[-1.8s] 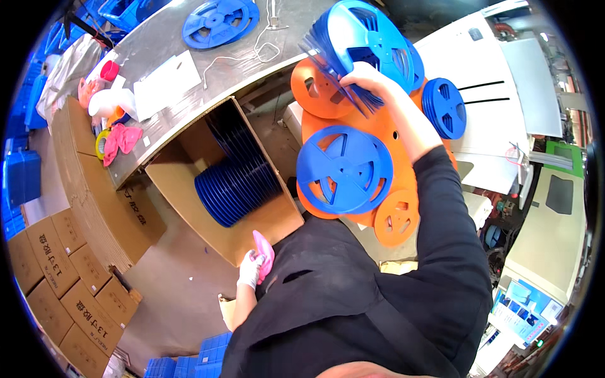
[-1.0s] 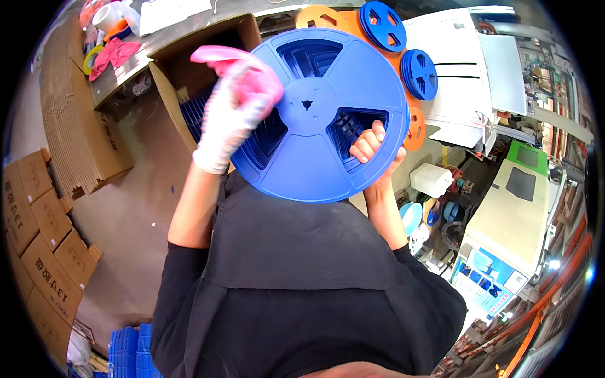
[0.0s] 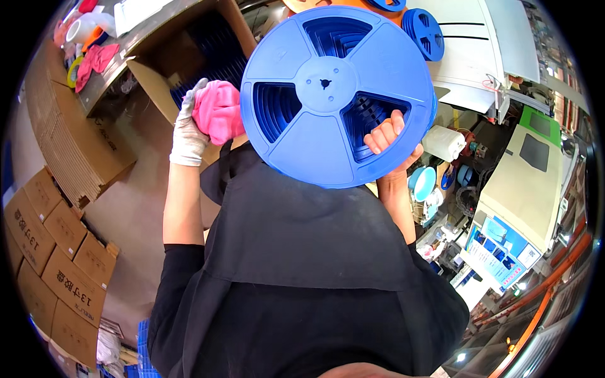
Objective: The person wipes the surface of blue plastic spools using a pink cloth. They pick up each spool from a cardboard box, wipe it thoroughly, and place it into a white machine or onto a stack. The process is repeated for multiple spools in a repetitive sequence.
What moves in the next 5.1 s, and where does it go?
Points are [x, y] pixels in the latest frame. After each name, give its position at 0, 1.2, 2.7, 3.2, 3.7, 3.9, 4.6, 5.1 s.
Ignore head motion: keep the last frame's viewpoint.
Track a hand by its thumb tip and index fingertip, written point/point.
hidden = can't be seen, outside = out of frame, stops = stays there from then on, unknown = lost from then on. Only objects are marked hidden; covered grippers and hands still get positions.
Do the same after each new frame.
pink cloth: [219, 111] [216, 161] [225, 94] [231, 88] [215, 98] [217, 80] [284, 102] [245, 133]
stack of blue plastic spools: [333, 93] [354, 105] [363, 115] [358, 104] [348, 93] [345, 95] [345, 102] [355, 109]
blue plastic spool: [325, 84] [232, 43] [194, 60] hidden hidden hidden hidden hidden
blue plastic spool: hidden [344, 95] [357, 108] [350, 97] [343, 88] [341, 92] [337, 95] [285, 63]
left hand: [197, 92]/[207, 81] [196, 129]/[198, 116] [209, 77]/[208, 77] [210, 87]/[222, 84] [208, 101]/[210, 90] [210, 88]/[213, 70] [265, 140]/[284, 125] [238, 124]/[245, 109]
right hand: [421, 148]/[401, 131] [412, 121]/[398, 110] [415, 146]/[404, 134] [413, 133]/[400, 121] [422, 140]/[409, 126] [429, 147]/[414, 135] [424, 146]/[409, 132] [407, 109]/[390, 100]

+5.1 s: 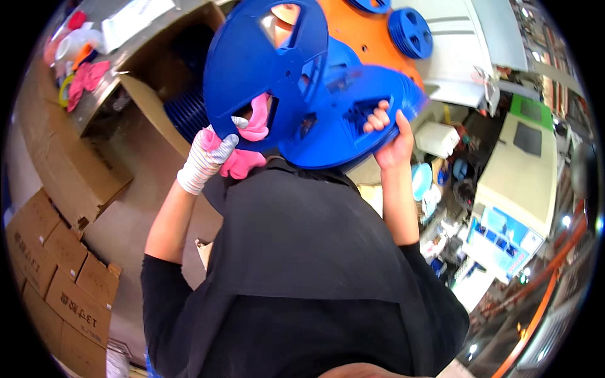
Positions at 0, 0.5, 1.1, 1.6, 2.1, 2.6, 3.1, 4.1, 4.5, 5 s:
pink cloth: [244, 146] [225, 145] [233, 144] [226, 139] [223, 142] [228, 138] [232, 135] [201, 148] [198, 125] [208, 104]
stack of blue plastic spools: [350, 115] [350, 107] [351, 105] [355, 104] [357, 99] [357, 100] [356, 101] [342, 106] [346, 108] [353, 114]
blue plastic spool: [280, 74] [263, 73] [278, 79] [262, 69] [253, 75] [263, 73] [284, 70] [214, 76] [180, 98] [193, 80]
blue plastic spool: [338, 111] [341, 103] [344, 100] [347, 97] [350, 93] [344, 95] [345, 95] [331, 98] [336, 101] [345, 108]
left hand: [236, 138]/[242, 122] [203, 142]/[211, 129] [211, 142]/[217, 129] [204, 135]/[210, 124] [201, 139]/[205, 129] [206, 136]/[210, 125] [207, 141]/[211, 125] [180, 148]/[182, 136] [184, 112]/[183, 109] [202, 91]/[203, 89]
right hand: [401, 112]/[384, 104] [397, 122]/[382, 112] [396, 119]/[381, 110] [394, 116]/[380, 106] [394, 111]/[380, 103] [394, 112]/[381, 104] [395, 115]/[381, 106] [394, 118]/[381, 109] [396, 121]/[384, 112] [399, 132]/[389, 123]

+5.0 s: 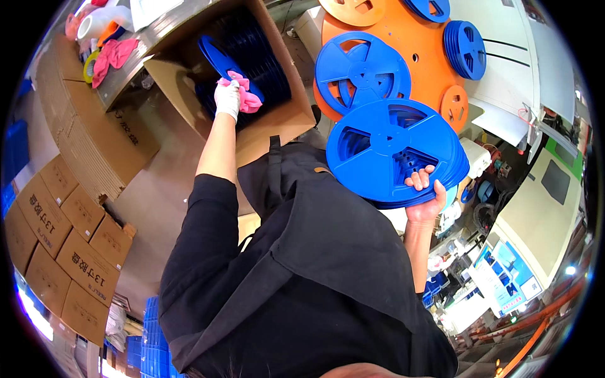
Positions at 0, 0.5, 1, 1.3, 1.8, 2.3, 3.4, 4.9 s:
pink cloth: [245, 94] [249, 139] [280, 106] [282, 117] [293, 175] [274, 185] [267, 177] [253, 101]
stack of blue plastic spools: [396, 148] [401, 137] [390, 134] [393, 143] [404, 164] [391, 149] [397, 147] [400, 148]
blue plastic spool: [389, 139] [396, 129] [388, 129] [386, 137] [378, 133] [329, 87] [297, 74] [227, 68]
blue plastic spool: hidden hidden hidden hidden [397, 160] [383, 139] [390, 135] [394, 137]
left hand: [239, 81]/[241, 79] [250, 127]/[247, 119] [287, 148]/[313, 134] [289, 156]/[308, 144] [299, 170]/[303, 151] [260, 168]/[270, 150] [245, 152]/[253, 140] [250, 89]/[233, 82]
right hand: [438, 181]/[431, 167] [455, 186]/[446, 171] [464, 202]/[452, 192] [464, 207]/[450, 196] [469, 167]/[449, 155] [442, 177]/[429, 167] [435, 170]/[419, 150] [438, 183]/[429, 170]

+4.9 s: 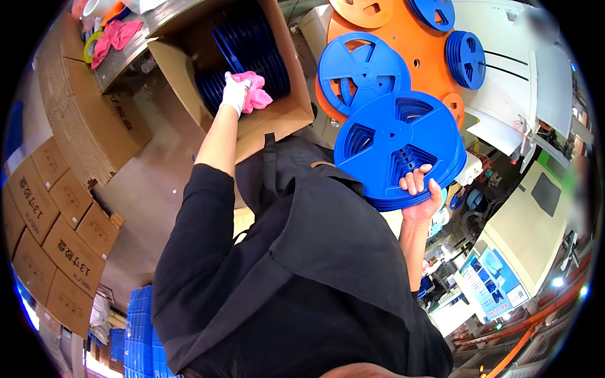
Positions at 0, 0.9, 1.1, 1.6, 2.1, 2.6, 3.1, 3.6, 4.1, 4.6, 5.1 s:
pink cloth: [252, 92] [285, 96] [294, 138] [279, 176] [277, 172] [272, 171] [258, 167] [256, 174] [251, 183] [274, 172] [250, 139]
stack of blue plastic spools: [399, 146] [400, 136] [408, 160] [408, 161] [404, 161] [398, 155] [395, 151] [388, 141] [388, 137] [394, 140] [396, 145]
blue plastic spool: [394, 135] [399, 127] [380, 131] [362, 100] [353, 91] [342, 83] [301, 63] [293, 75] [281, 83] [265, 77] [296, 73]
blue plastic spool: hidden hidden hidden [403, 150] [398, 149] [392, 144] [389, 140] [381, 129] [380, 127] [385, 130] [387, 134]
left hand: [251, 80]/[234, 72] [293, 135]/[315, 129] [301, 146]/[314, 134] [283, 155]/[292, 144] [281, 145]/[289, 135] [273, 145]/[282, 134] [250, 139]/[259, 126] [251, 148]/[257, 134] [244, 163]/[246, 148] [283, 158]/[282, 145] [274, 151]/[279, 139]
right hand: [434, 182]/[426, 169] [462, 209]/[449, 199] [465, 178]/[447, 152] [439, 181]/[429, 169] [435, 180]/[426, 170] [432, 176]/[423, 166] [432, 171]/[423, 161] [427, 163]/[416, 152] [424, 160]/[413, 151] [424, 162]/[415, 153] [427, 168]/[417, 158]

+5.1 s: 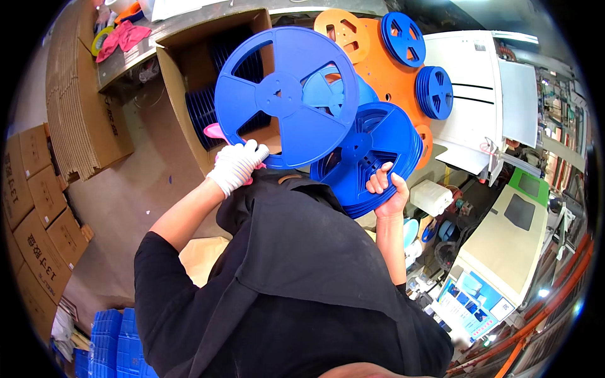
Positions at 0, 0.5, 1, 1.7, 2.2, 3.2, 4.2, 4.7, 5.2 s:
pink cloth: [232, 151] [244, 165] [226, 120] [227, 147] [227, 157] hidden hidden hidden hidden
stack of blue plastic spools: [366, 156] [365, 155] [365, 149] [365, 150] [386, 161] [417, 245] [467, 155] [461, 150] [459, 169]
blue plastic spool: [279, 94] [248, 87] [202, 84] [215, 76] hidden hidden hidden hidden hidden
blue plastic spool: [357, 146] [358, 145] [359, 140] [359, 142] [380, 151] [418, 241] [467, 153] [461, 148] [458, 166]
left hand: [253, 165]/[258, 153] [251, 147]/[249, 139] [215, 102]/[212, 100] [225, 139]/[218, 132] [229, 146]/[230, 150] [353, 168]/[348, 166] [411, 171]/[408, 174] [425, 175]/[423, 178] [406, 187]/[406, 190]
right hand: [396, 175]/[386, 167] [396, 174]/[387, 166] [394, 174]/[385, 166] [396, 176]/[388, 169] [401, 179]/[394, 172] [419, 245]/[417, 244] [472, 158]/[470, 158] [466, 152]/[464, 154] [463, 163]/[461, 166]

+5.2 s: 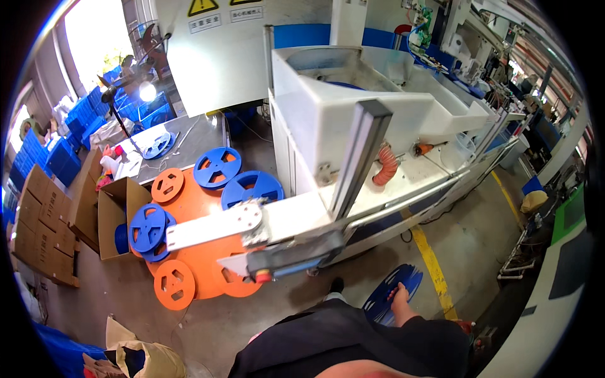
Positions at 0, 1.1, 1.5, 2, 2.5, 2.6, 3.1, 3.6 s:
pink cloth: hidden hidden hidden outside [96, 336] [88, 326] [77, 283] [67, 260]
stack of blue plastic spools: [392, 295] [213, 316] [207, 319] [142, 344] [91, 294] [89, 288] [80, 251] [82, 229]
blue plastic spool: [388, 292] hidden hidden [146, 350] [90, 293] [87, 286] [76, 248] [75, 227]
left hand: [251, 330]/[256, 335] outside outside outside [102, 339]/[89, 328] [95, 328]/[83, 314] [80, 284]/[77, 274] [67, 253]/[70, 251]
right hand: [399, 282]/[395, 289] [217, 322]/[228, 327] [210, 322]/[222, 326] [137, 341]/[147, 340] [89, 262]/[89, 275] [88, 255]/[88, 267] [83, 225]/[81, 234] [80, 222]/[82, 228]

